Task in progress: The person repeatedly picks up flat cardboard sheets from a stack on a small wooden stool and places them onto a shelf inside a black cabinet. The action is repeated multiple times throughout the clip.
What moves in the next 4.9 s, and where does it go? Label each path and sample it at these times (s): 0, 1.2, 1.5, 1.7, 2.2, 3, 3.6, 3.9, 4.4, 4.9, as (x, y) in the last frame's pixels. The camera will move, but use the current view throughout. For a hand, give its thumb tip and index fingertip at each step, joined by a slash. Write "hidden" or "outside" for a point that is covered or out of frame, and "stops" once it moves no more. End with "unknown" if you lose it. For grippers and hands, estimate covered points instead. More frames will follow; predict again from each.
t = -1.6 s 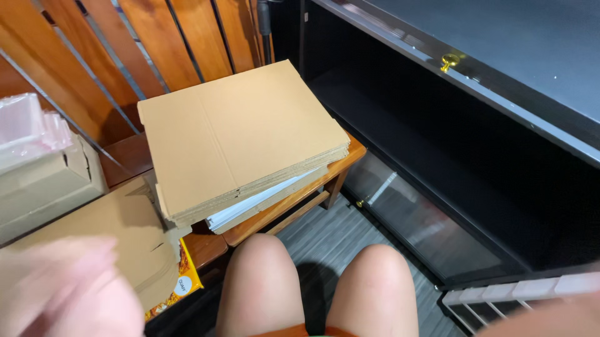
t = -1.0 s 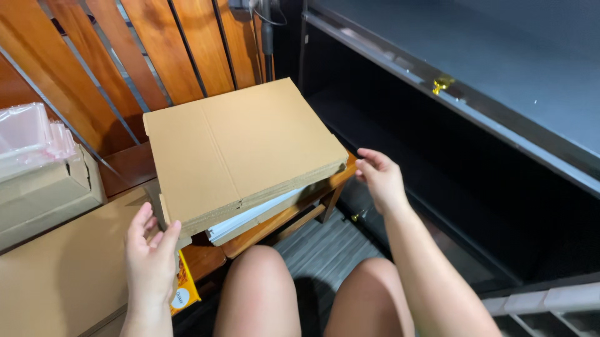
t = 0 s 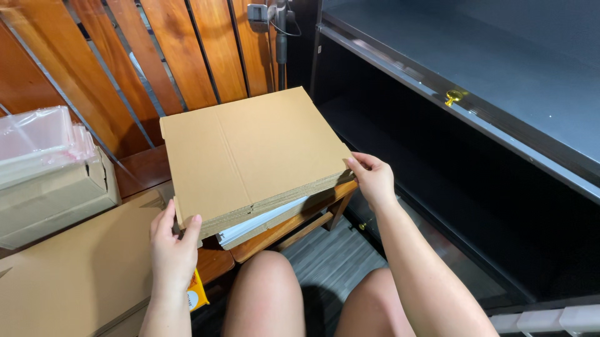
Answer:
flat brown cardboard sheet: (257, 153) (249, 144) (253, 146) (255, 147) (257, 149) (362, 108) (552, 89) (592, 89) outside outside
left hand: (194, 218)/(171, 201) (181, 197)/(157, 180) (192, 201)/(169, 185) (193, 203)/(169, 188) (190, 201)/(167, 187) (266, 176)/(234, 140) (435, 101)/(437, 77) (453, 93)/(439, 69) (472, 86)/(475, 71) (471, 90)/(475, 80)
right hand: (347, 159)/(350, 155) (347, 154)/(350, 150) (349, 154)/(352, 150) (350, 157)/(353, 152) (352, 154)/(354, 149) (496, 131)/(493, 121) outside outside outside outside

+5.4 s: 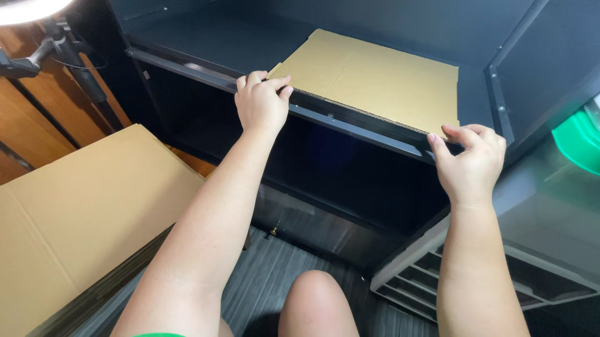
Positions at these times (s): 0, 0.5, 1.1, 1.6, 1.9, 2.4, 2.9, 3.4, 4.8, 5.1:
flat brown cardboard sheet: (375, 78) (284, 95) stops
left hand: (288, 87)/(287, 77) (277, 102)/(278, 79) outside outside outside outside outside outside outside outside
right hand: (433, 136)/(444, 131) (456, 132)/(466, 121) (266, 175)/(264, 173) (193, 228)/(191, 185) (192, 225)/(196, 189) (191, 227)/(196, 193) (192, 226)/(196, 193) (193, 222)/(198, 199) (204, 187)/(206, 183) (202, 184)/(203, 180)

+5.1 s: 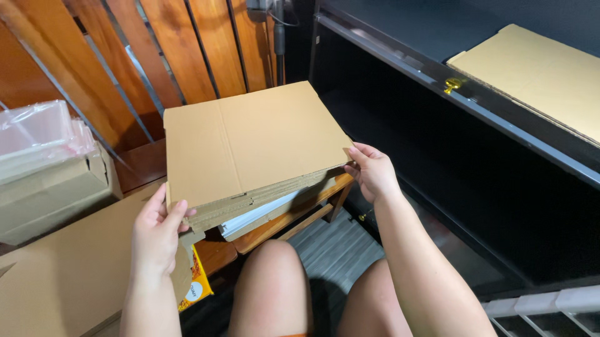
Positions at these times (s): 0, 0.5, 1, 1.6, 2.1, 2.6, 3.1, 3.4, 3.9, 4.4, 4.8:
flat brown cardboard sheet: (257, 142) (306, 132) (464, 81) (582, 70) outside (596, 84) (597, 88) (594, 87) (595, 88) (594, 88) (598, 90)
left hand: (185, 203)/(168, 186) (223, 215)/(203, 183) (361, 143)/(341, 103) (459, 69)/(461, 57) (477, 61)/(474, 50) (477, 68)/(473, 59) (467, 69)/(470, 67) (465, 68)/(461, 66) (458, 67)/(457, 65) (448, 66)/(457, 60) (455, 68)/(460, 64)
right hand: (349, 147)/(348, 144) (429, 127)/(421, 122) outside outside outside outside outside outside outside stops

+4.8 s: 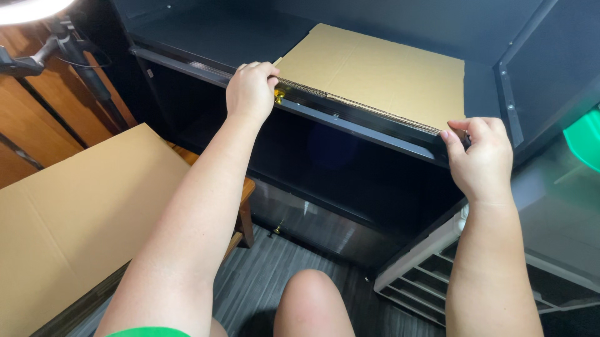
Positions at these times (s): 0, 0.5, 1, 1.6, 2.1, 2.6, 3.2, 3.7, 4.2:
flat brown cardboard sheet: (380, 75) (301, 82) stops
flat brown cardboard sheet: (79, 215) (79, 215) (79, 215) (79, 215) (91, 222) (76, 225) (84, 222) (86, 221) (89, 221)
left hand: (274, 78)/(277, 74) (173, 184)/(172, 168) outside outside outside outside outside outside outside
right hand: (446, 132)/(451, 128) (421, 129)/(427, 124) (240, 159)/(240, 161) (217, 186)/(218, 182) (215, 187)/(223, 188) (209, 188)/(218, 191) (215, 182)/(222, 185) (211, 185)/(218, 182) (210, 186)/(219, 183)

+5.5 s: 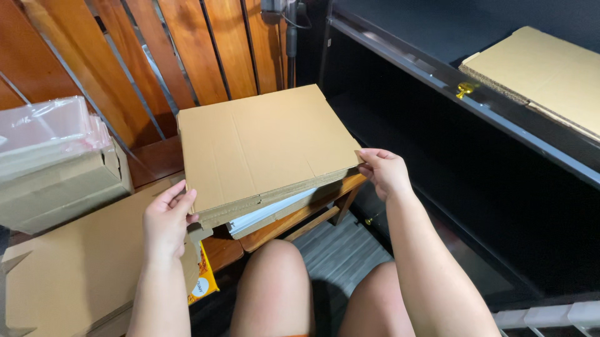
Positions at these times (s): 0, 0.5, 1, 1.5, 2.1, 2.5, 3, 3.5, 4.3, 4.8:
flat brown cardboard sheet: (267, 146) (290, 124) (438, 89) (590, 66) outside outside outside outside (551, 75) (551, 75)
left hand: (193, 191)/(183, 182) (212, 186)/(185, 155) (335, 138)/(311, 102) (460, 91)/(434, 58) (491, 66)/(479, 40) (495, 75)/(483, 52) (487, 77)/(476, 59) (476, 76)/(473, 64) (477, 71)/(477, 49) (322, 161)/(324, 152)
right hand: (359, 150)/(361, 151) (408, 128)/(407, 128) outside outside outside outside outside outside outside (477, 146)/(480, 145)

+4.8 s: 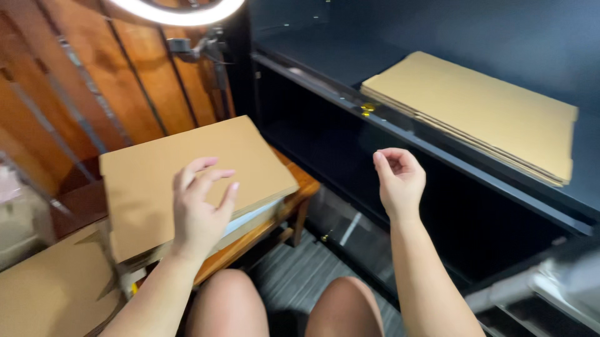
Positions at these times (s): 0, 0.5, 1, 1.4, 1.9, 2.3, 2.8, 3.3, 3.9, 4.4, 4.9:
left hand: (234, 184)/(232, 175) (128, 228)/(95, 223) (129, 229)/(105, 224) (129, 229)/(106, 224) (128, 229)/(106, 224) (130, 229)/(106, 224) (129, 230)/(106, 224) (129, 228)/(106, 224) (115, 243)/(106, 232) (108, 239)/(104, 228) (115, 241)/(94, 225)
right hand: (377, 155)/(380, 153) (279, 181)/(292, 168) (261, 186)/(277, 170) (263, 183)/(275, 170) (264, 184)/(275, 170) (264, 184)/(276, 170) (264, 184)/(277, 170) (264, 185)/(276, 169) (273, 177)/(287, 171) (284, 173)/(286, 170) (283, 172)/(284, 163)

